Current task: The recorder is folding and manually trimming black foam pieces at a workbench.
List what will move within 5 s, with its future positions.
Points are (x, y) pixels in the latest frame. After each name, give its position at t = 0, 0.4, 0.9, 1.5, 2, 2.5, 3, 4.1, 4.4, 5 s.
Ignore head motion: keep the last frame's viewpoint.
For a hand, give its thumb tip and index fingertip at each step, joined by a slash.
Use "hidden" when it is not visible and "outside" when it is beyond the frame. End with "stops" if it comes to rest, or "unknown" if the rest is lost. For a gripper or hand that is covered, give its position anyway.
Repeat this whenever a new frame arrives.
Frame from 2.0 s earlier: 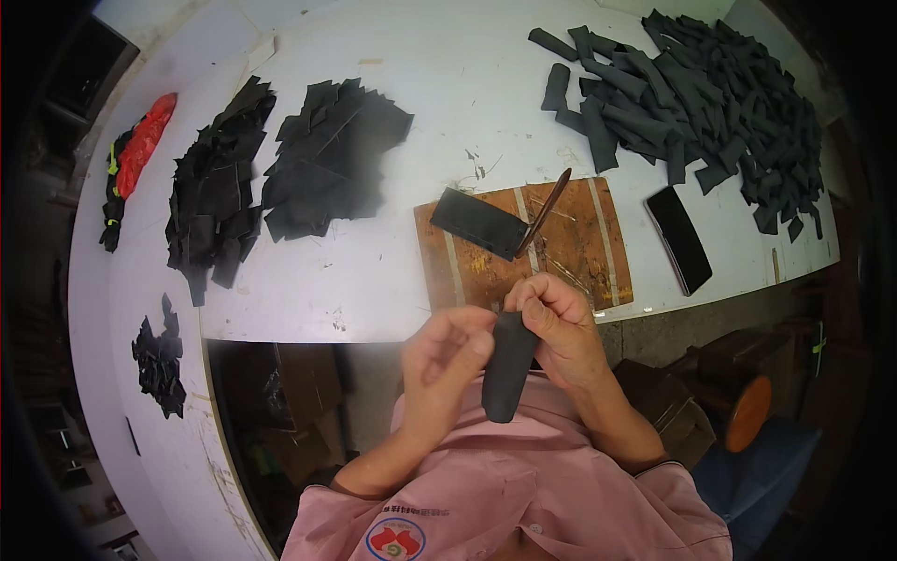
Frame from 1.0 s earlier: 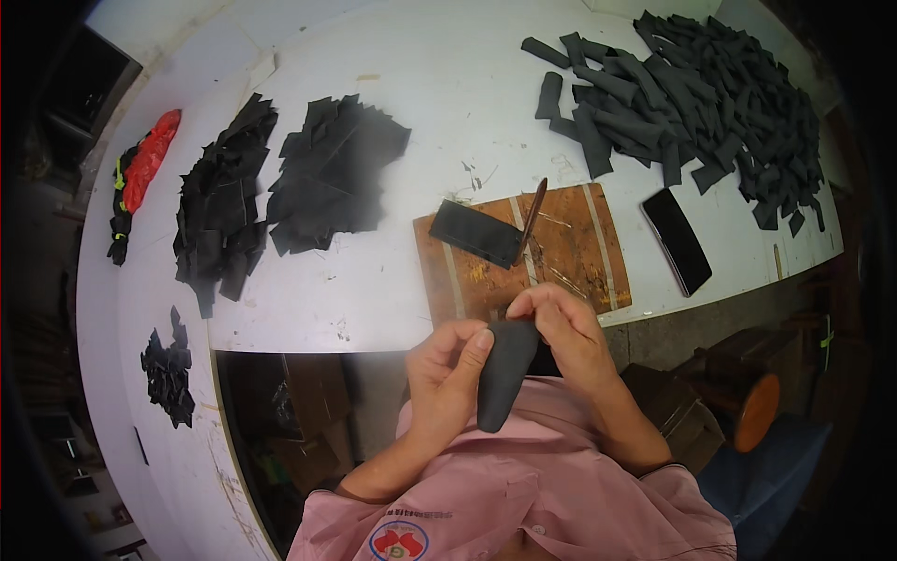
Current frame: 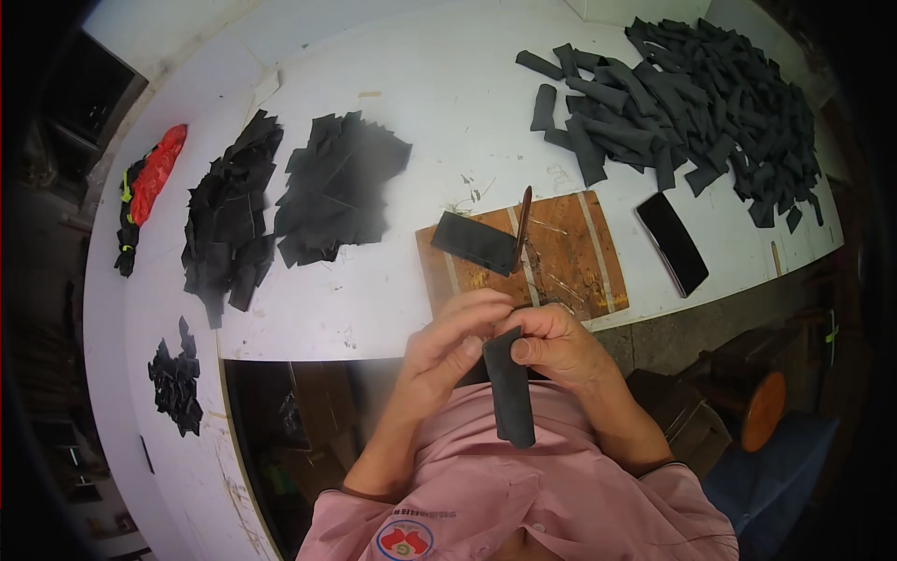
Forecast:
black foam sleeve: (510, 386) (497, 335) (430, 192) (508, 208) (513, 222) (513, 222) (508, 224) (441, 406) (484, 386) (512, 375)
left hand: (484, 344)/(503, 312) (407, 295)/(408, 287) (329, 179)/(330, 166) (486, 190)/(494, 175) (514, 212)/(519, 188) (505, 200)/(503, 197) (502, 196)/(498, 200) (412, 390)/(482, 360) (464, 377)/(486, 347) (477, 348)/(477, 332)
right hand: (511, 349)/(495, 343) (516, 315)/(498, 325) (541, 307)/(526, 327) (520, 239)/(536, 177) (520, 251)/(539, 254) (521, 247)/(542, 253) (515, 253)/(538, 255) (487, 338)/(479, 309) (503, 338)/(499, 336) (526, 330)/(522, 328)

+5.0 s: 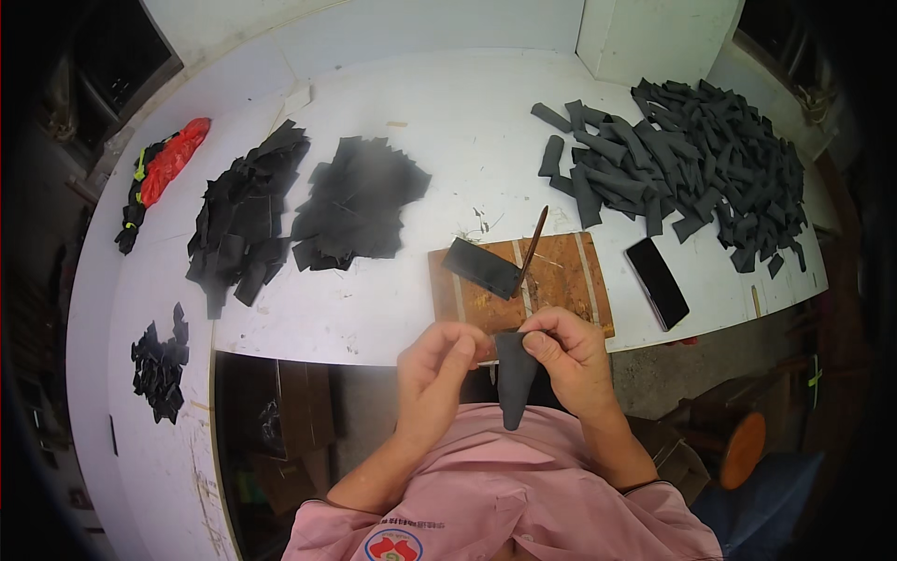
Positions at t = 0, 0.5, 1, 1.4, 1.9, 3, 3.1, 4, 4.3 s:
black foam sleeve: (513, 377) (513, 350) (656, 177) hidden hidden hidden hidden hidden hidden
black foam sleeve: (482, 268) (482, 268) (494, 264) (484, 287) (499, 362) (509, 355) (511, 352) (482, 292) (502, 367)
left hand: (484, 349)/(485, 336) (514, 356)/(509, 350) (475, 282)/(467, 255) (462, 301)/(459, 290) (467, 335)/(481, 330) (475, 362)/(473, 360) (478, 361)/(476, 357) (454, 329)/(455, 311) (486, 379)/(503, 341)
right hand: (527, 338)/(523, 337) (526, 345)/(525, 340) (695, 164)/(690, 162) (501, 329)/(510, 318) (502, 359)/(501, 357) (489, 357)/(495, 342) (487, 360)/(494, 343) (485, 336)/(485, 344) (503, 339)/(499, 349)

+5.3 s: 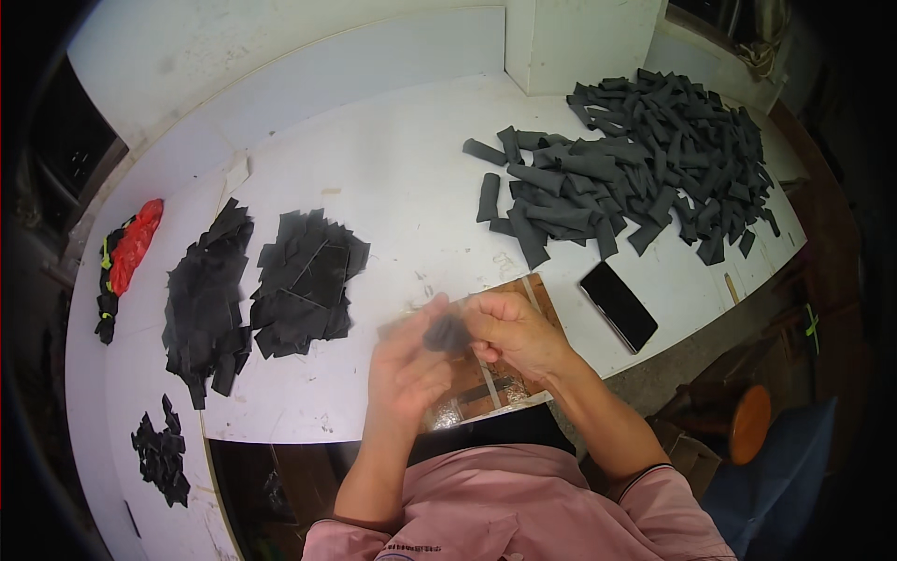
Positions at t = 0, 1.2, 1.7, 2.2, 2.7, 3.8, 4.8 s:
black foam sleeve: (447, 334) (438, 336) (466, 338) (471, 330) (448, 346) (581, 171) (465, 279)
left hand: (417, 315)/(442, 292) (432, 338)/(434, 329) (482, 330)/(475, 323) (471, 335)/(475, 320) (407, 331)/(419, 324) (399, 341)/(405, 339) (455, 280)/(454, 264)
right hand: (462, 311)/(467, 332) (450, 343)/(464, 327) (472, 346)/(476, 338) (469, 348)/(472, 343) (454, 361)/(479, 356) (587, 182)/(589, 168) (493, 282)/(490, 260)

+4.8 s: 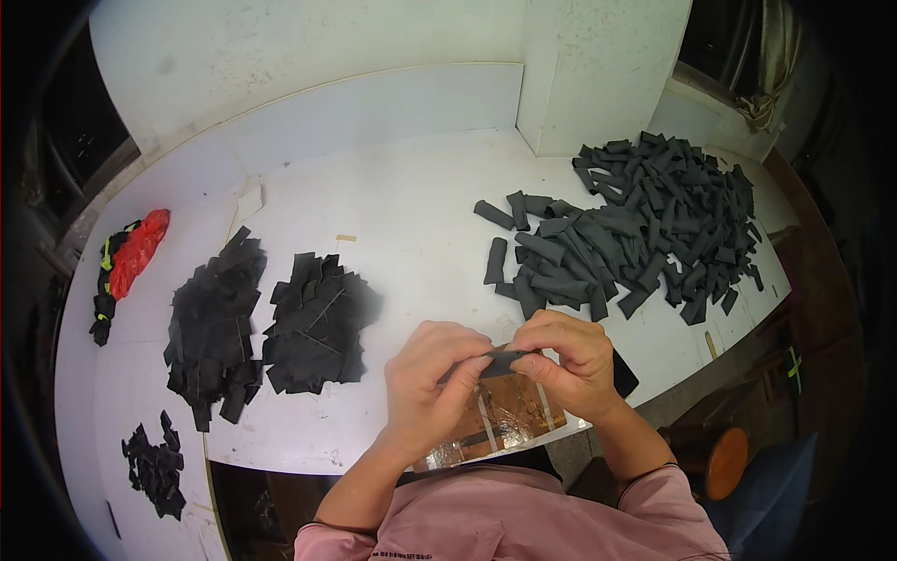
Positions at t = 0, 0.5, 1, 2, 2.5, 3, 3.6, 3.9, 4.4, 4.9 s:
black foam sleeve: (493, 363) (476, 377) (491, 380) (488, 390) (488, 389) (488, 388) (481, 385) (486, 387) (481, 473) hidden
left hand: (484, 362)/(485, 351) (478, 378)/(473, 364) (475, 380)/(469, 372) (453, 393)/(452, 363) (478, 395)/(482, 382) (478, 391)/(481, 380) (472, 390)/(476, 382) (472, 389)/(476, 376) (468, 483)/(460, 449) (373, 526)/(376, 521)
right hand: (516, 368)/(515, 351) (501, 378)/(495, 369) (494, 391)/(494, 372) (506, 394)/(506, 381) (491, 394)/(494, 387) (487, 392)/(490, 384) (482, 393)/(485, 384) (484, 393)/(489, 382) (463, 499)/(469, 471) (459, 502)/(464, 492)

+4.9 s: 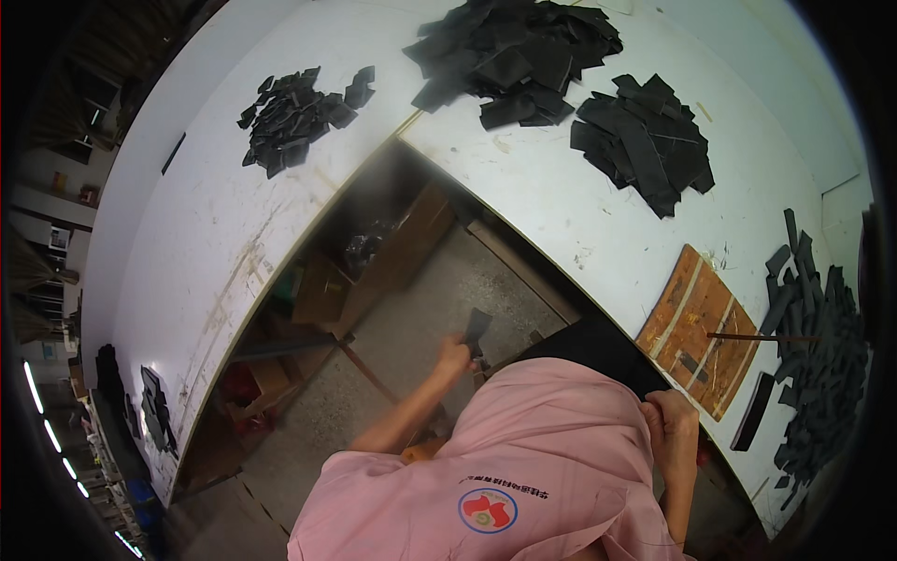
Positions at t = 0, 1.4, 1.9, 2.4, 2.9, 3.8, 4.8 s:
black foam sleeve: (475, 332) (692, 258) (713, 288) (721, 300) (721, 311) (695, 294) (702, 288)
left hand: (469, 340)/(475, 338) (694, 237)/(686, 235) (681, 313)/(686, 297) (686, 305)/(684, 303) (687, 317)/(686, 310) (685, 315)/(684, 312) (683, 314)/(694, 287)
right hand: (647, 407)/(655, 402) (693, 267)/(689, 254) (716, 288)/(707, 288) (713, 303)/(706, 299) (717, 304)/(709, 304) (694, 326)/(705, 318) (702, 320)/(693, 328)

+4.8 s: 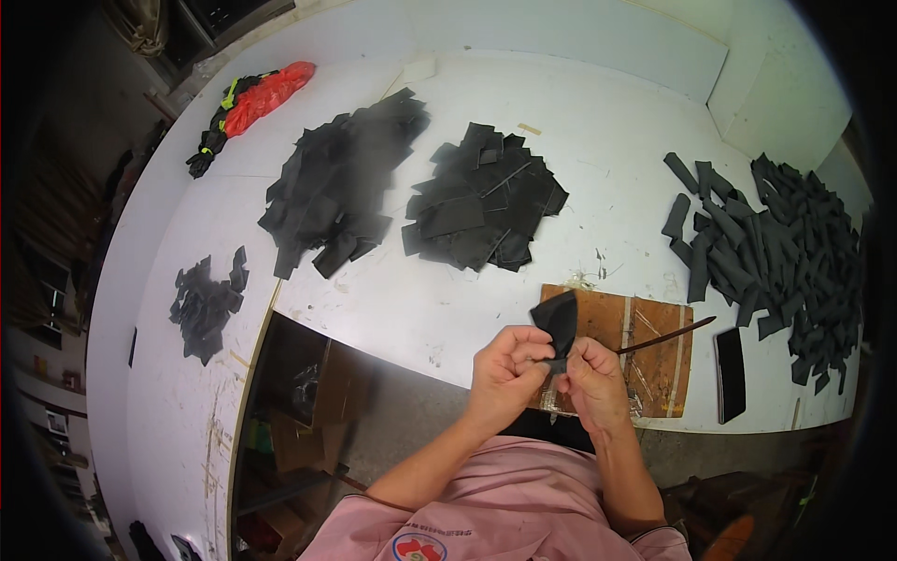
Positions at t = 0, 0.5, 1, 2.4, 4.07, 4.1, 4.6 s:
black foam sleeve: (556, 327) (579, 363) (641, 440) (622, 324) (739, 158) stops
pile of flat black foam pieces: (484, 199) (484, 199) (484, 199) (484, 199) (483, 193) (484, 194) (539, 224)
left hand: (543, 364)/(544, 333) (594, 376)/(601, 361) (702, 395)/(721, 349) (676, 339)/(680, 324) (511, 212)/(513, 202) (513, 214)/(515, 205) (544, 213)/(524, 194)
right hand: (571, 357)/(569, 367) (615, 372)/(620, 376) (752, 390)/(738, 398) (647, 352)/(658, 345) (662, 329)/(659, 332) stops

